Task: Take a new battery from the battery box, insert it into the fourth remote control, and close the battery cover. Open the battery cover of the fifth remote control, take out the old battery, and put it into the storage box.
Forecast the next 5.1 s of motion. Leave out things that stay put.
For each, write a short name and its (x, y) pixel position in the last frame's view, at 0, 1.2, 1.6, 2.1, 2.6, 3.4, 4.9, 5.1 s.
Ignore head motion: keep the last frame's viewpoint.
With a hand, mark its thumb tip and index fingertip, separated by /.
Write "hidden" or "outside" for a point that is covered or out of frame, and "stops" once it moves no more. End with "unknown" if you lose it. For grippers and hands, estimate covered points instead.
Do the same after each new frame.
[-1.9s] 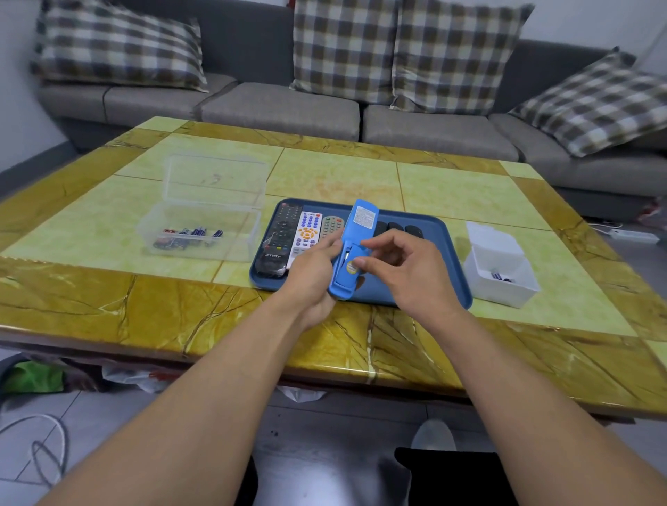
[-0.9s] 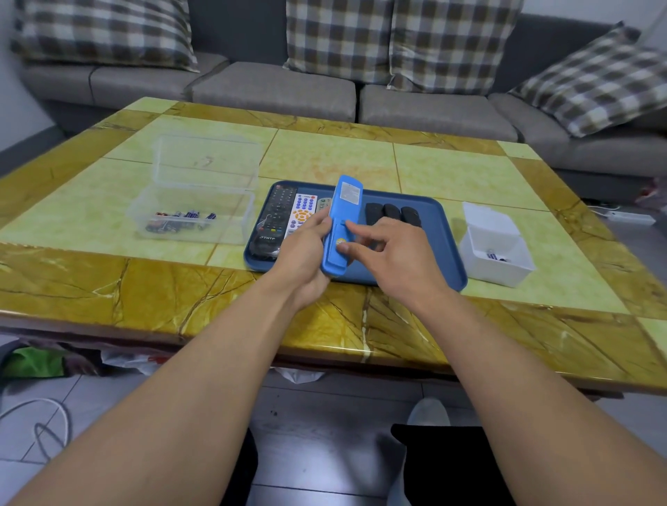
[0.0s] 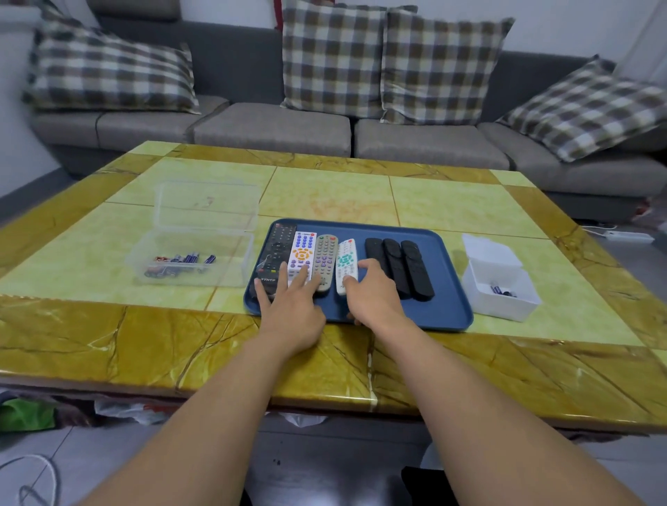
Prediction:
flat black remote: (376, 258) (369, 257) (374, 258) (336, 241) (337, 249) (309, 243) (341, 269) (339, 269)
pair of old purple batteries: hidden hidden hidden hidden hidden (327, 270) (336, 289) (334, 290)
left hand: (313, 303)/(315, 268) (334, 304)/(337, 273) (335, 298)/(334, 268) (336, 249)/(345, 247) (338, 258)/(338, 253) (314, 249)/(318, 242) (322, 262)/(341, 258) (320, 265)/(333, 260)
right hand: (349, 275)/(357, 264) (363, 294)/(361, 273) (382, 284)/(384, 258) (358, 259)/(362, 263) (349, 267)/(350, 274) (371, 271)/(376, 271) (330, 300)/(328, 274) (324, 307)/(329, 273)

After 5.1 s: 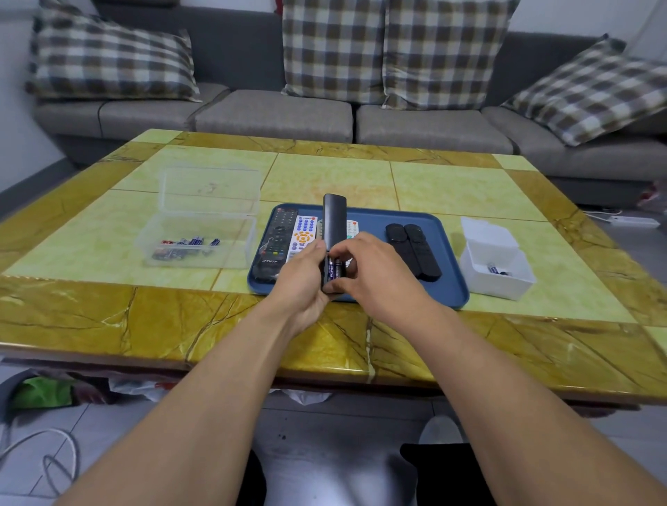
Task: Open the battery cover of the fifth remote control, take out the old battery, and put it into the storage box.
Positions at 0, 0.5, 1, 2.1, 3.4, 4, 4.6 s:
flat black remote: (335, 240) (344, 245) (343, 245) (331, 253) (339, 265) (333, 254) (331, 265)
pair of old purple batteries: (333, 269) (340, 274) (340, 271) (341, 281) hidden hidden (319, 291)
left hand: (320, 245)/(333, 241) (331, 250)/(341, 247) (330, 250)/(345, 247) (326, 247)/(336, 247) (333, 268)/(346, 263) (328, 266)/(339, 259) (327, 271)/(340, 270)
right hand: (324, 285)/(328, 252) (327, 295)/(339, 263) (327, 287)/(346, 260) (346, 275)/(350, 251) (322, 307)/(318, 302) (319, 295)/(316, 295) (319, 294)/(316, 288)

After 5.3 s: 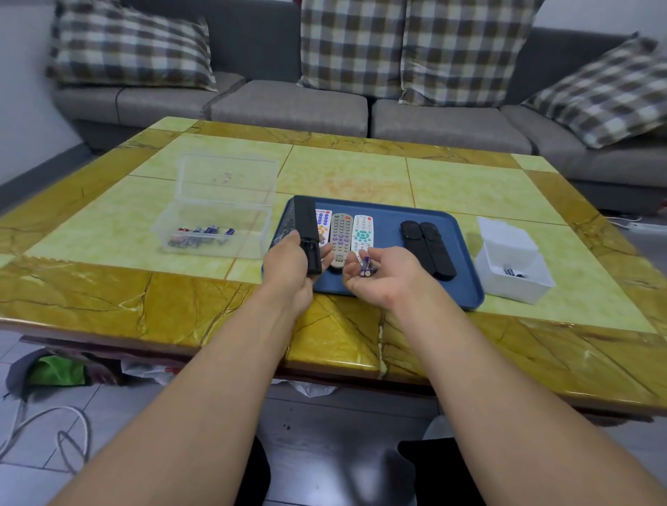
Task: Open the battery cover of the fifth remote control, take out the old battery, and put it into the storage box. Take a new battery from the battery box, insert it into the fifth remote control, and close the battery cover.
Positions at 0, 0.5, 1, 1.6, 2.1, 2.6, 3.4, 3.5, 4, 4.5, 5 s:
flat black remote: (306, 234) (235, 212) (145, 201) (144, 200) (211, 199) (375, 232) (415, 237) (417, 239) (411, 239) (371, 245) (363, 243)
pair of old purple batteries: (366, 266) (305, 232) (224, 231) hidden hidden hidden hidden hidden hidden hidden hidden
new purple battery: hidden hidden hidden hidden hidden hidden hidden hidden (502, 234) (397, 231) (364, 253)
left hand: (298, 235)/(308, 234) (228, 219)/(243, 213) (138, 213)/(154, 201) (135, 209)/(149, 199) (205, 211)/(210, 200) (360, 232)/(375, 231) (403, 236)/(419, 232) (405, 238)/(423, 234) (395, 238)/(413, 236) (358, 248)/(377, 249) (351, 245)/(359, 243)
right hand: (361, 258)/(353, 252) (296, 240)/(293, 233) (227, 219)/(222, 219) (233, 226)/(233, 221) (272, 183)/(258, 184) (524, 242)/(521, 247) (507, 263)/(519, 260) (505, 265)/(513, 261) (508, 245)/(512, 246) (400, 226)/(400, 229) (366, 246)/(367, 241)

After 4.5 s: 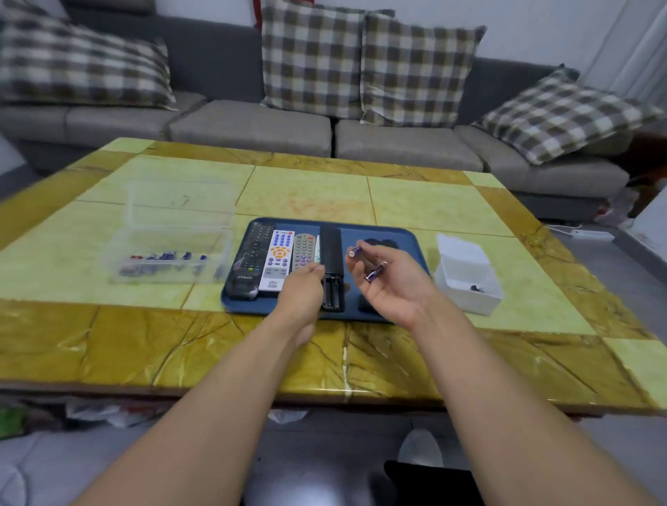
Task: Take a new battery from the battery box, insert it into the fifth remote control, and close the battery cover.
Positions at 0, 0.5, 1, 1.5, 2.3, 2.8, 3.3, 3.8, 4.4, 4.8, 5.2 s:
flat black remote: (331, 266) (325, 264) (316, 259) (310, 258) (314, 255) (316, 250) (318, 243) (326, 244) (296, 252) (298, 252) (302, 257)
small black battery cover: (373, 306) (373, 306) (373, 306) (373, 306) (373, 306) hidden hidden hidden (375, 302) (370, 300) (347, 278)
new purple battery: (354, 252) (323, 275) (314, 283) (306, 284) (313, 280) (317, 279) (320, 275) (325, 276) (304, 280) (309, 281) (323, 271)
new purple battery: (375, 271) hidden hidden hidden (348, 267) (323, 279) (329, 274) (333, 274) (312, 279) (316, 279) (327, 266)
left hand: (318, 270)/(337, 270) (312, 267)/(321, 264) (304, 264)/(317, 262) (298, 265)/(312, 259) (306, 260)/(319, 257) (309, 257)/(322, 253) (309, 253)/(325, 245) (316, 254)/(328, 244) (319, 269)/(303, 252) (311, 267)/(304, 251) (319, 263)/(307, 255)
right hand: (357, 247)/(357, 251) (326, 268)/(326, 263) (315, 277)/(309, 264) (305, 286)/(306, 276) (340, 271)/(345, 266) (332, 289)/(329, 275) (326, 290)/(346, 282) (332, 286)/(354, 282) (367, 306)/(374, 284) (363, 307)/(372, 291) (333, 287)/(348, 271)

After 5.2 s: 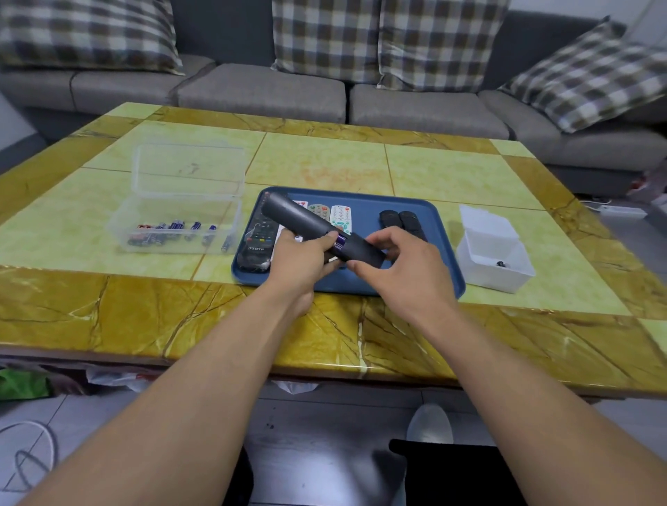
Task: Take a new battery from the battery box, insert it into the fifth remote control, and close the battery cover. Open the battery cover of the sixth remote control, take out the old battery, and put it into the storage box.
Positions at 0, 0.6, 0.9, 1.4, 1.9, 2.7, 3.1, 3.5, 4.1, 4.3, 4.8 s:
flat black remote: (316, 227) (331, 225) (338, 225) (345, 228) (378, 247) (363, 230) stops
rounded black remote: (391, 220) (391, 220) (391, 220) (391, 220) (391, 220) (391, 220) (402, 227) (387, 227) (369, 208) (359, 206) (349, 217)
left hand: (334, 234)/(321, 226) (355, 246)/(338, 225) (357, 242)/(345, 223) (357, 243)/(351, 228) (339, 247)/(338, 221) (350, 275)/(350, 245) (354, 275)/(358, 249) (360, 278)/(362, 251) (357, 219)/(363, 220) (350, 221)/(353, 218) (346, 220)/(337, 214)
right hand: (350, 260)/(366, 242) (359, 248)/(368, 233) (377, 247)/(372, 249) (371, 254)/(382, 240) (383, 250)/(390, 237) (373, 260)/(374, 233) (390, 271)/(396, 235) (385, 256)/(390, 241) (375, 237)/(372, 225) (370, 240)/(369, 246) (369, 241)/(364, 244)

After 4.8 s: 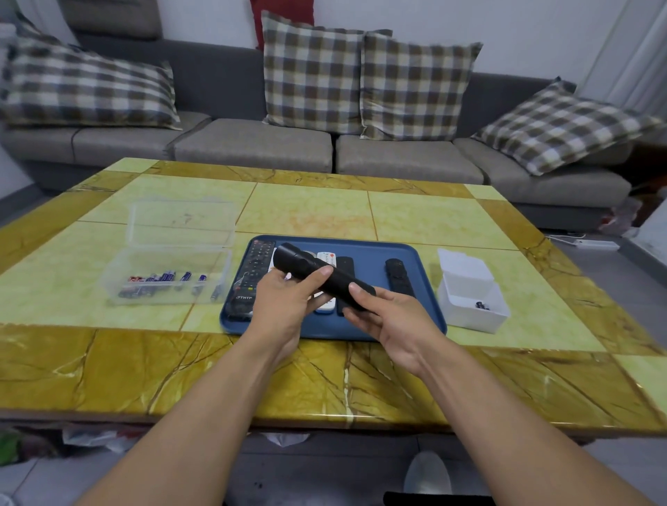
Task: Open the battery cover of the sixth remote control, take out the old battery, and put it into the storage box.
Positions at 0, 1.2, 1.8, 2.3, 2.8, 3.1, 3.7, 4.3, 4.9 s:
rounded black remote: (324, 278) (323, 319) (316, 323) (312, 298) (281, 285) (262, 288) (303, 271) (322, 274) (318, 277)
long curved black battery cover: (351, 291) (348, 312) (343, 318) (338, 306) (343, 302) (335, 334) (331, 360) stops
left hand: (328, 270)/(320, 265) (329, 321)/(333, 308) (326, 328)/(321, 316) (308, 296)/(301, 287) (279, 275)/(279, 274) (251, 267)/(264, 275) (307, 284)/(316, 275) (308, 280)/(329, 278) (309, 284)/(328, 281)
right hand: (350, 289)/(347, 292) (341, 312)/(344, 306) (336, 318)/(336, 310) (330, 324)/(337, 289) (337, 321)/(348, 294) (337, 358)/(342, 324) (331, 350)/(340, 327) (329, 312)/(326, 288) (321, 313)/(314, 292)

